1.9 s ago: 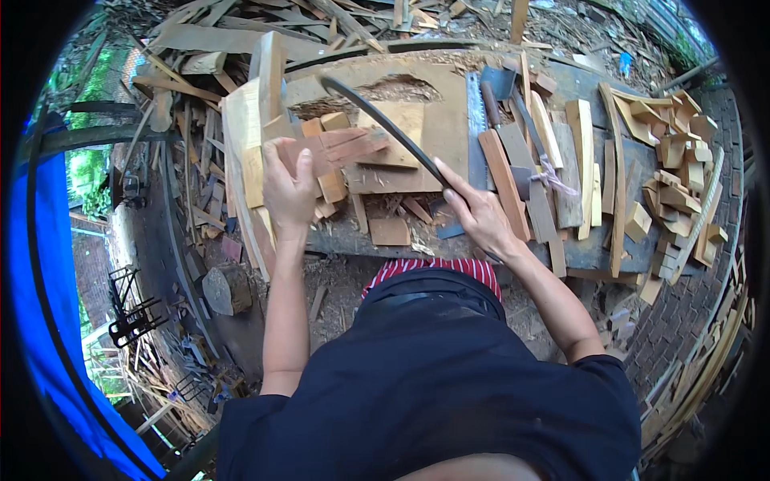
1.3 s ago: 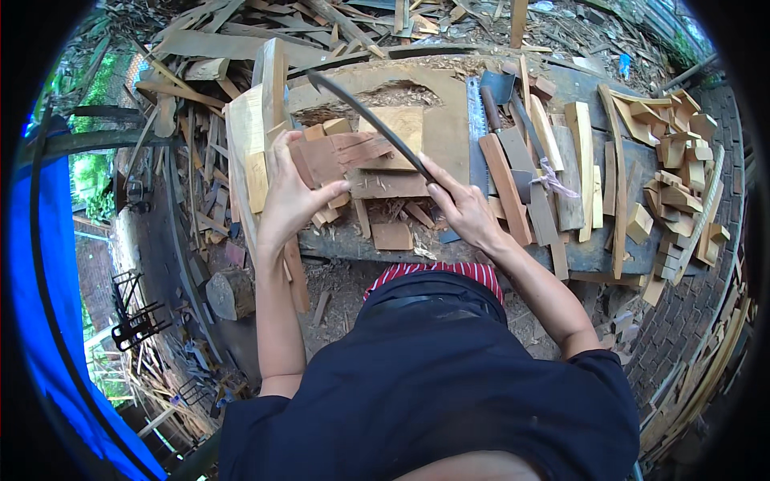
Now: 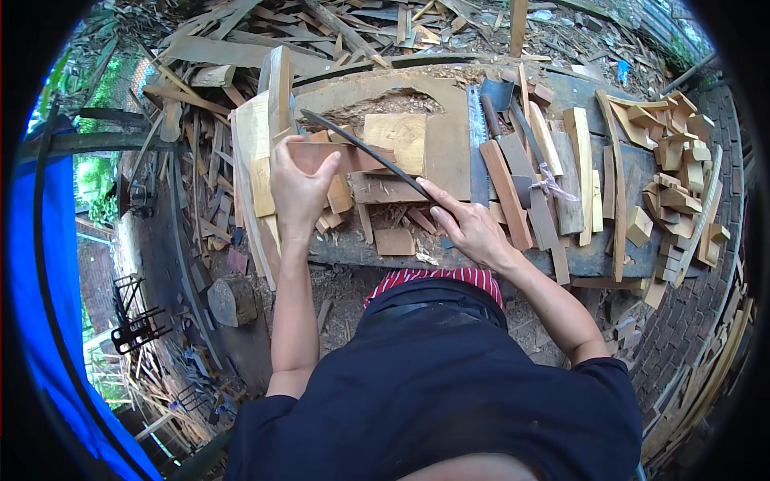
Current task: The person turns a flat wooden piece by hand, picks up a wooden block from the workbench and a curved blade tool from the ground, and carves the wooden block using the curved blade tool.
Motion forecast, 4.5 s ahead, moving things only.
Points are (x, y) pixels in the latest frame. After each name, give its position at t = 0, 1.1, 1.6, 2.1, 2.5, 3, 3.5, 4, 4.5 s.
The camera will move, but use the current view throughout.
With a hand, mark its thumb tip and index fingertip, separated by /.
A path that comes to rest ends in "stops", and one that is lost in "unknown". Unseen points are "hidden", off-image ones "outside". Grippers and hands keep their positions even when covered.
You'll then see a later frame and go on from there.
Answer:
dark curved blade tool: (373, 154) (348, 93) (350, 93) (364, 92) (356, 111) (395, 101) (359, 139) (394, 144) (401, 152)
left hand: (337, 155)/(299, 139) (324, 154)/(291, 148) (328, 153)/(296, 146) (338, 153)/(306, 145) (347, 155)/(313, 144) (319, 153)/(289, 151) (333, 150)/(303, 142) (327, 160)/(296, 153) (346, 168)/(313, 153)
right hand: (435, 210)/(424, 178) (423, 181)/(407, 138) (428, 194)/(413, 147) (425, 193)/(414, 145) (435, 194)/(421, 153) (452, 181)/(444, 148) (428, 193)/(415, 162) (442, 194)/(433, 168) (444, 200)/(437, 175)

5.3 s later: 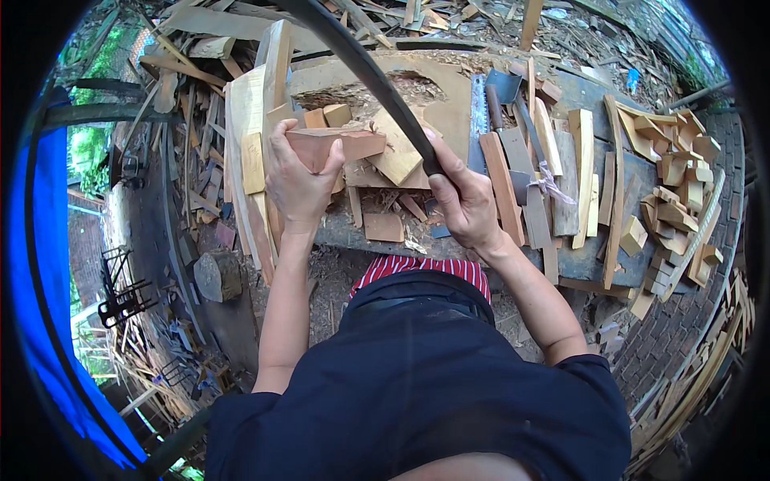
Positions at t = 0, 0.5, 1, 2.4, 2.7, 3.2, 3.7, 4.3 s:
reddish-brown wooden block: (333, 144) (335, 143) (333, 137) (345, 129) (344, 138) stops
dark curved blade tool: (374, 79) (391, 78) (379, 75) (395, 118) (391, 74) (404, 66) (398, 69) (382, 71)
left hand: (340, 143)/(292, 121) (336, 145)/(287, 126) (339, 133)/(292, 113) (346, 126)/(300, 102) (346, 151)/(297, 111) (340, 159)/(293, 130) (340, 159)/(301, 130) (342, 156)/(298, 125)
right hand: (427, 179)/(420, 137) (435, 170)/(432, 132) (431, 170)/(426, 129) (438, 178)/(433, 150) (442, 175)/(440, 129) (442, 179)/(433, 126) (438, 177)/(427, 118) (436, 181)/(432, 137)

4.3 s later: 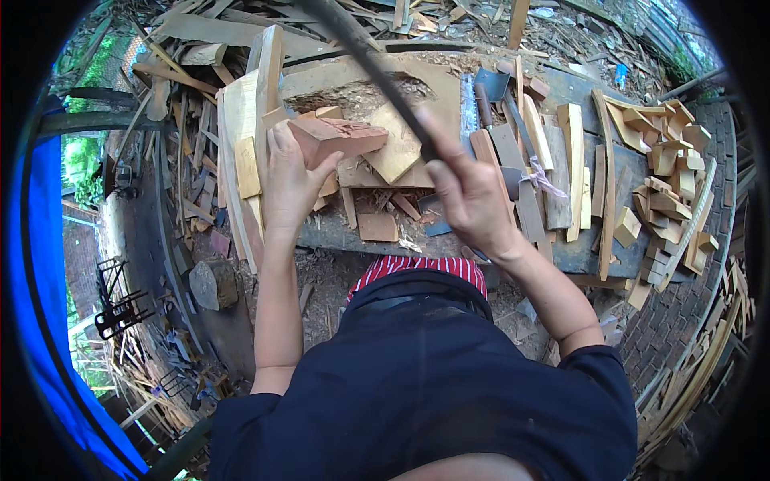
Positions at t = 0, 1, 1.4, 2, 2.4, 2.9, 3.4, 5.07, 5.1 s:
dark curved blade tool: (374, 70) (403, 106) (364, 81) (406, 70) (354, 138) (349, 57) (371, 102) (321, 66) (345, 52)
left hand: (336, 156)/(292, 126) (328, 164)/(300, 119) (340, 147)/(300, 107) (335, 149)/(300, 125) (320, 148)/(273, 132) (336, 162)/(291, 131) (339, 173)/(307, 130) (342, 161)/(296, 136) (341, 159)/(294, 134)
right hand: (429, 175)/(424, 132) (450, 178)/(448, 150) (428, 181)/(419, 138) (457, 173)/(452, 132) (414, 201)/(405, 171) (415, 159)/(402, 96) (447, 189)/(434, 152) (375, 144)/(389, 132) (380, 141)/(394, 130)

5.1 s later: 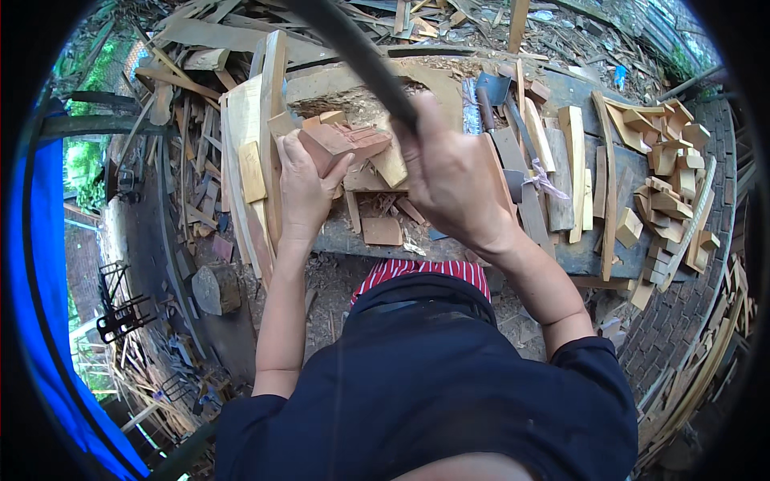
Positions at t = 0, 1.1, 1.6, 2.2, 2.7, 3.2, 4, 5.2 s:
reddish-brown wooden block: (342, 146) (353, 141) (370, 141) (372, 140) (349, 143) (351, 147) (363, 153) (353, 147)
dark curved blade tool: (357, 52) (401, 44) (424, 36) (369, 68) (379, 29) (392, 35) (398, 133) (391, 118)
left hand: (349, 160)/(302, 135) (362, 158)/(322, 123) (369, 161)/(347, 116) (368, 160)/(342, 117) (346, 166)/(314, 127) (350, 170)/(321, 132) (359, 177)/(335, 139) (345, 172)/(320, 136)
right hand: (392, 141)/(406, 130) (421, 136)/(430, 118) (430, 118)/(444, 106) (428, 142)/(432, 129) (408, 115)/(416, 99) (407, 111)/(418, 96) (438, 169)/(437, 164) (428, 158)/(435, 152)

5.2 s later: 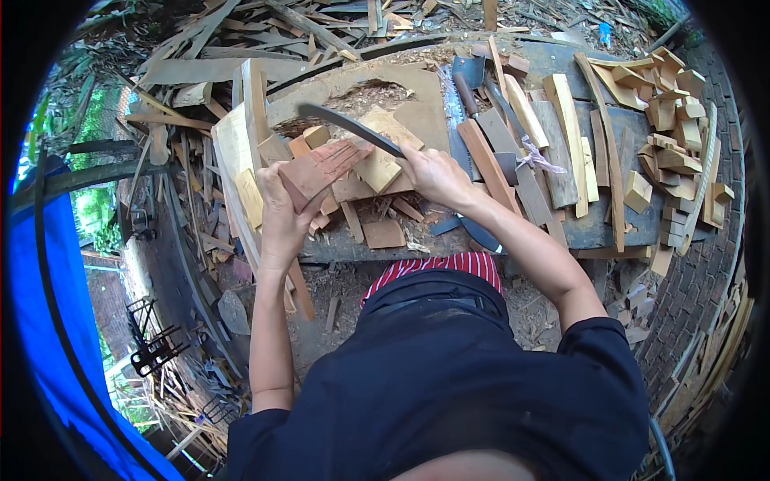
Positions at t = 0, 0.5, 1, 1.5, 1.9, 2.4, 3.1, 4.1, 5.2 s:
dark curved blade tool: (357, 129) (327, 142) (335, 137) (369, 135) (322, 70) (310, 61) (334, 141) (314, 61) (288, 64)
left hand: (321, 192)/(289, 164) (323, 185)/(280, 167) (326, 175)/(283, 156) (327, 179)/(286, 163) (336, 180)/(294, 155) (334, 180)/(291, 159) (325, 184)/(282, 167) (318, 178)/(275, 160) (323, 178)/(280, 156)
right hand: (401, 160)/(408, 152) (382, 172)/(383, 156) (384, 167)/(389, 158) (407, 166)/(411, 157) (383, 143)/(386, 126) (362, 141)/(363, 117) (383, 170)/(384, 158) (365, 127)/(370, 110) (360, 130)/(364, 113)

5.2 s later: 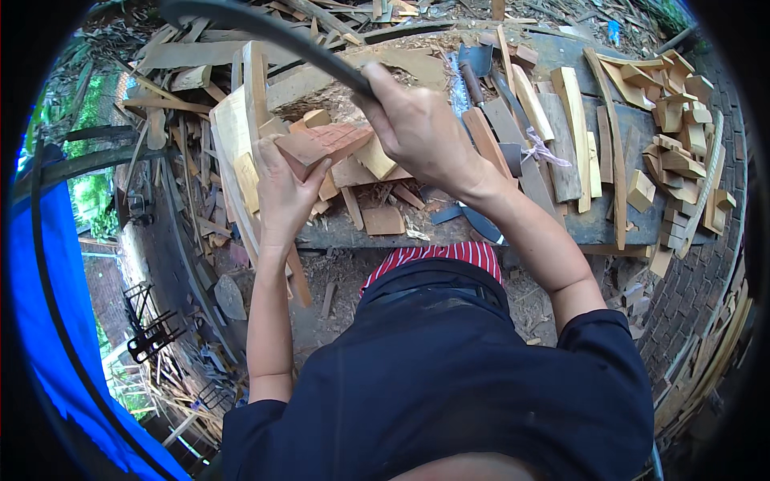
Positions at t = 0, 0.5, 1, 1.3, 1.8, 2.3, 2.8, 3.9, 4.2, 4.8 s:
dark curved blade tool: (295, 43) (321, 61) (351, 101) (336, 96) (327, 44) (308, 42) (305, 62) (293, 73) (346, 119) (382, 125)
left hand: (327, 162)/(282, 138) (324, 160)/(284, 133) (324, 166)/(285, 136) (331, 179)/(300, 144) (330, 180)/(300, 143) (327, 176)/(290, 144) (318, 171)/(276, 151) (324, 149)/(277, 135) stops
right hand: (368, 114)/(373, 97) (384, 119)/(388, 105) (397, 137)/(405, 130) (384, 134)/(389, 120) (374, 121)/(382, 104) (370, 121)/(374, 105) (378, 127)/(384, 117) (369, 130)/(371, 115) (398, 152)/(399, 138) (418, 153)/(421, 146)

